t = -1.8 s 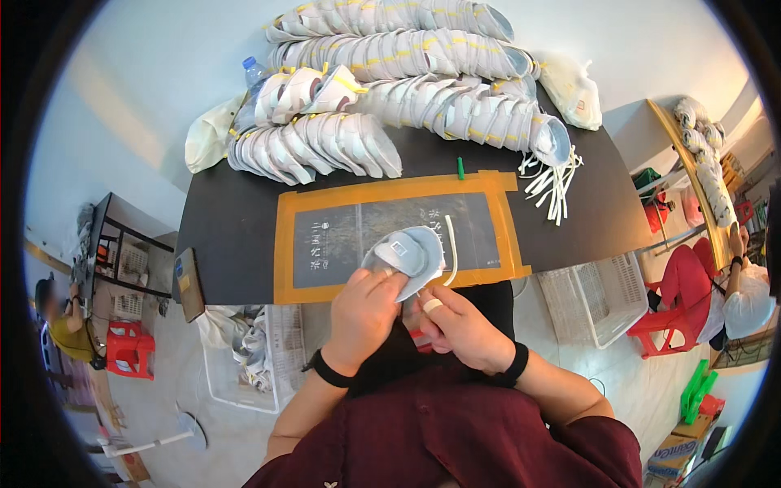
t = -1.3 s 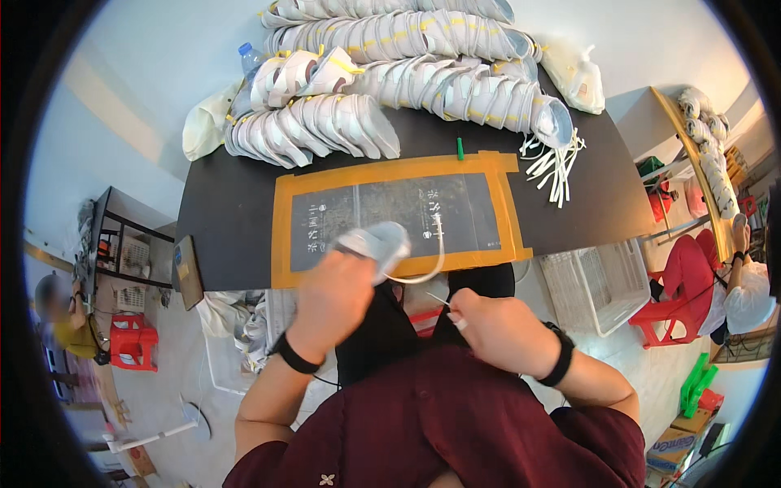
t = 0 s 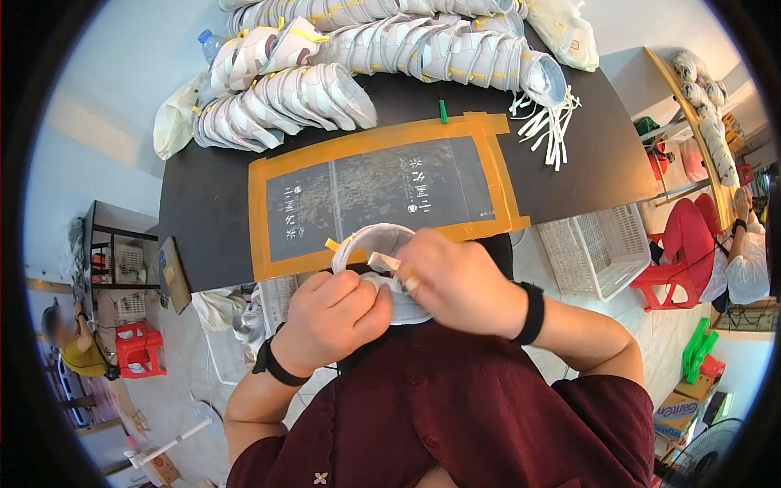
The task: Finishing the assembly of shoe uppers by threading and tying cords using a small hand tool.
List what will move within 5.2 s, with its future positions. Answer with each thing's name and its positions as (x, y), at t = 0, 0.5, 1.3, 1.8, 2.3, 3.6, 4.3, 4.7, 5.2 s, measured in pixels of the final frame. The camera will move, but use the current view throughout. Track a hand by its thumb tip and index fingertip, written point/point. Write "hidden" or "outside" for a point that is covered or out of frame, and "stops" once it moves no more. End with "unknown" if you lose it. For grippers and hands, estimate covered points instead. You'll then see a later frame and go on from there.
white and pink shoe upper: (379, 266) (401, 270) (387, 266) (370, 277) (373, 276) (347, 260) (343, 263) (360, 263) (377, 254)
wooden-handled hook tool: (403, 266) (417, 197) (461, 268) (392, 299) (412, 258) (429, 250) (443, 253) (436, 334) (400, 296)
white cord: (383, 282) (377, 262) (368, 232) (403, 243) (392, 243) (378, 282) (371, 290) (385, 299) (414, 250)
left hand: (373, 303)/(384, 299) (374, 307)/(388, 300) (370, 298)/(386, 285) (364, 315)/(377, 309) (362, 314)/(375, 303) (323, 271)/(331, 245) (324, 290)/(318, 244) (350, 306)/(344, 283) (361, 298)/(360, 283)
right hand: (413, 277)/(410, 264) (404, 222)/(403, 220) (428, 271)/(410, 254) (412, 301)/(394, 288) (401, 275)/(394, 252) (417, 276)/(419, 275) (430, 272)/(428, 265) (415, 326)/(414, 308) (386, 307)/(395, 277)

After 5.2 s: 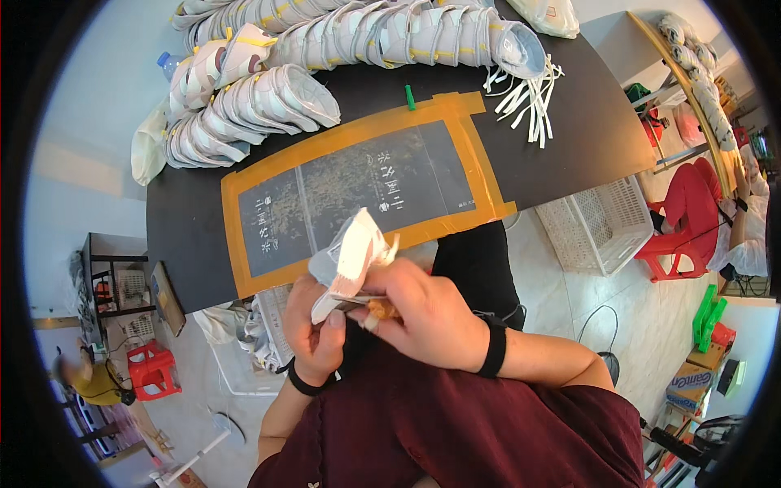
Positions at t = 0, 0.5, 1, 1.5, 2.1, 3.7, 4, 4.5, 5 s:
white and pink shoe upper: (350, 261) (353, 255) (352, 259) (332, 272) (340, 276) (306, 233) (283, 225) (340, 263) (346, 248)
wooden-handled hook tool: (376, 306) (382, 283) (384, 288) (451, 258) (431, 252) (379, 199) (361, 217) (392, 253) (430, 223)
white cord: (388, 254) (397, 251) (394, 261) (363, 306) (367, 299) (358, 227) (307, 231) (341, 280) (354, 256)
left hand: (336, 311)/(336, 294) (345, 296)/(340, 283) (352, 294)/(344, 289) (316, 311)/(306, 296) (318, 318)/(309, 295) (272, 284)/(292, 231) (291, 249)/(290, 210) (302, 254)/(328, 226) (343, 267)/(344, 227)
right hand: (363, 318)/(368, 287) (365, 299)/(368, 281) (358, 311)/(371, 301) (412, 280)/(416, 263) (399, 272)/(400, 266) (360, 198)/(347, 202) (335, 231)/(334, 233) (371, 278)/(371, 262) (394, 249)/(392, 246)

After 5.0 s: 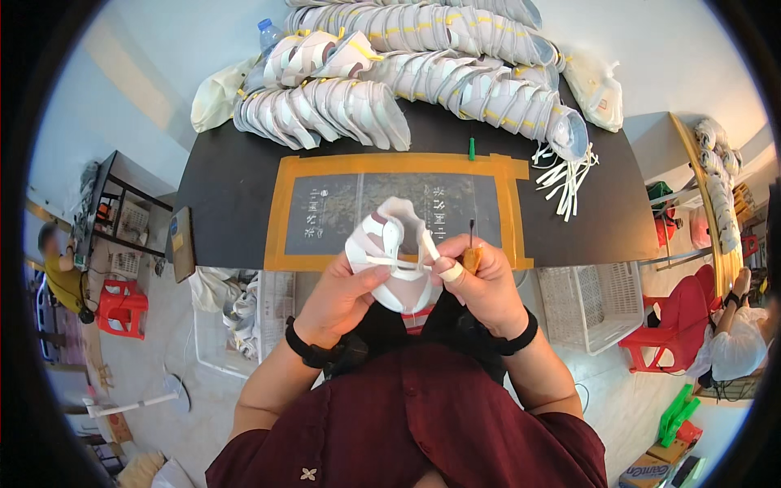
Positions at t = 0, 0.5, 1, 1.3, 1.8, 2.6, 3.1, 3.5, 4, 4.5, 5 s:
white and pink shoe upper: (393, 254) (373, 220) (376, 221) (378, 221) (380, 222) (378, 229) (367, 223) (365, 212) stops
wooden-handled hook tool: (471, 253) (491, 216) (426, 232) (458, 218) (434, 239) (428, 246) (445, 247) (400, 252) (399, 252) (400, 238) (395, 234)
white cord: (398, 262) (384, 227) (383, 236) (390, 227) (393, 231) (385, 243) (396, 235) (397, 227) (396, 229) (404, 223) (386, 222)
left hand: (384, 269)/(391, 238) (363, 220)/(367, 198) (369, 227)/(374, 204) (371, 220)/(375, 200) (374, 224)/(377, 204) (380, 253)/(373, 218) (375, 242)/(365, 214) (375, 237)/(367, 213) (377, 240)/(370, 217) (381, 239)/(378, 217) (381, 242)/(377, 225)
right hand: (437, 265)/(434, 262) (461, 219)/(455, 215) (402, 248)/(408, 242) (423, 242)/(425, 236) (405, 246)/(407, 238) (396, 251)/(402, 248) (433, 252)/(434, 243) (406, 263)/(398, 247) (409, 260)/(398, 248) (416, 249)/(405, 242) (411, 251)/(409, 241)

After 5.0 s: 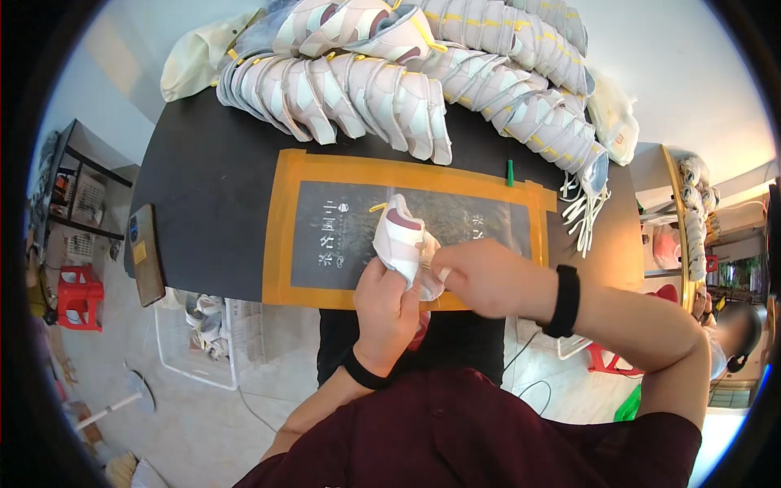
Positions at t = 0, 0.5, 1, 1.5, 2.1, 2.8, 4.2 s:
white and pink shoe upper: (404, 242) (405, 240) (402, 239) (406, 254) (425, 303) (424, 308) (424, 312)
wooden-handled hook tool: (430, 265) (429, 271) (471, 286) (520, 304) (463, 298) (481, 279) (473, 282)
white cord: (425, 253) (428, 253) (424, 266) (421, 279) (428, 307) stops
left hand: (416, 276)/(414, 257) (414, 279)/(418, 251) (412, 273)/(416, 247) (397, 274)/(397, 245) (413, 306)/(409, 267) (413, 318)/(412, 274) (407, 299)/(408, 268)
right hand: (448, 286)/(445, 274) (437, 295)/(434, 284) (430, 278)/(431, 278) (490, 321)/(495, 316) (445, 314)/(441, 304) (469, 295)/(464, 279) (461, 313)/(460, 315)

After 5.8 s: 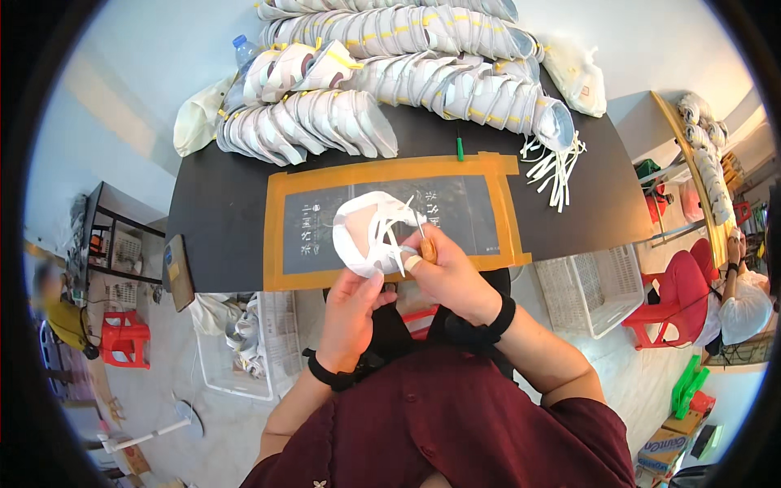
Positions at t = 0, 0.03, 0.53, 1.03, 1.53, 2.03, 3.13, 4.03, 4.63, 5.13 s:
white and pink shoe upper: (372, 234) (371, 233) (373, 239) (380, 240) (381, 240) (379, 240) (360, 219) (358, 218) (359, 218) (364, 218)
wooden-handled hook tool: (425, 242) (424, 242) (437, 244) (436, 249) (438, 249) (435, 253) (402, 255) (399, 258) (397, 257) (384, 242)
white cord: (389, 234) (388, 233) (394, 233) (400, 236) (399, 238) (396, 239) (379, 221) (376, 219) (377, 220) (390, 212)
left hand: (374, 273)/(378, 257) (374, 273)/(377, 255) (389, 274)/(386, 253) (396, 277)/(390, 255) (395, 274)/(390, 256) (393, 274)/(388, 256) (371, 244)/(367, 234) (370, 243)/(365, 233) (371, 243)/(366, 233) (370, 242)/(368, 239)
right hand: (403, 255)/(406, 253) (401, 255)/(406, 254) (403, 254)/(404, 251) (402, 259)/(405, 256) (413, 249)/(416, 252) (407, 255)/(412, 257) (405, 267)/(399, 248) (418, 271)/(390, 241) (413, 271)/(391, 241) (409, 267)/(386, 243)

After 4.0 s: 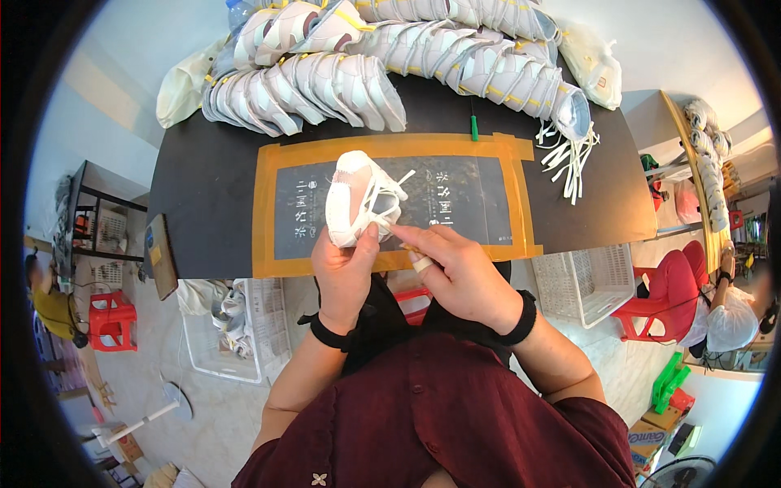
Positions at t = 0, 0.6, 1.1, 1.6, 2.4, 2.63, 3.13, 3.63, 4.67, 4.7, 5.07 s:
white and pink shoe upper: (360, 199) (362, 200) (366, 198) (361, 196) (363, 195) (371, 192) (373, 215) (372, 221) (371, 215) (372, 215) (361, 224)
wooden-handled hook tool: (406, 246) (405, 245) (390, 228) hidden hidden hidden (446, 237) (408, 238) (409, 247) (411, 246) (454, 220)
white cord: (381, 201) (382, 202) (396, 194) (387, 190) (389, 185) (396, 192) (388, 198) (390, 206) (384, 205) (385, 204) (367, 196)
left hand: (373, 228)/(367, 216) (374, 228)/(369, 216) (373, 227)/(370, 222) (366, 230)/(364, 222) (367, 226)/(366, 215) (367, 220)/(367, 216) (361, 226)/(359, 207) (377, 233)/(374, 219) (360, 223)/(362, 212) (362, 223)/(364, 212) (330, 221)/(352, 217)
right hand: (426, 261)/(398, 227) (422, 261)/(398, 227) (417, 256)/(392, 229) (402, 247)/(387, 223) (384, 238)/(377, 216) (404, 256)/(397, 230) (425, 247)/(439, 245) (400, 252)/(394, 231) (408, 265)/(407, 249) (408, 264)/(407, 248) (433, 230)/(422, 223)

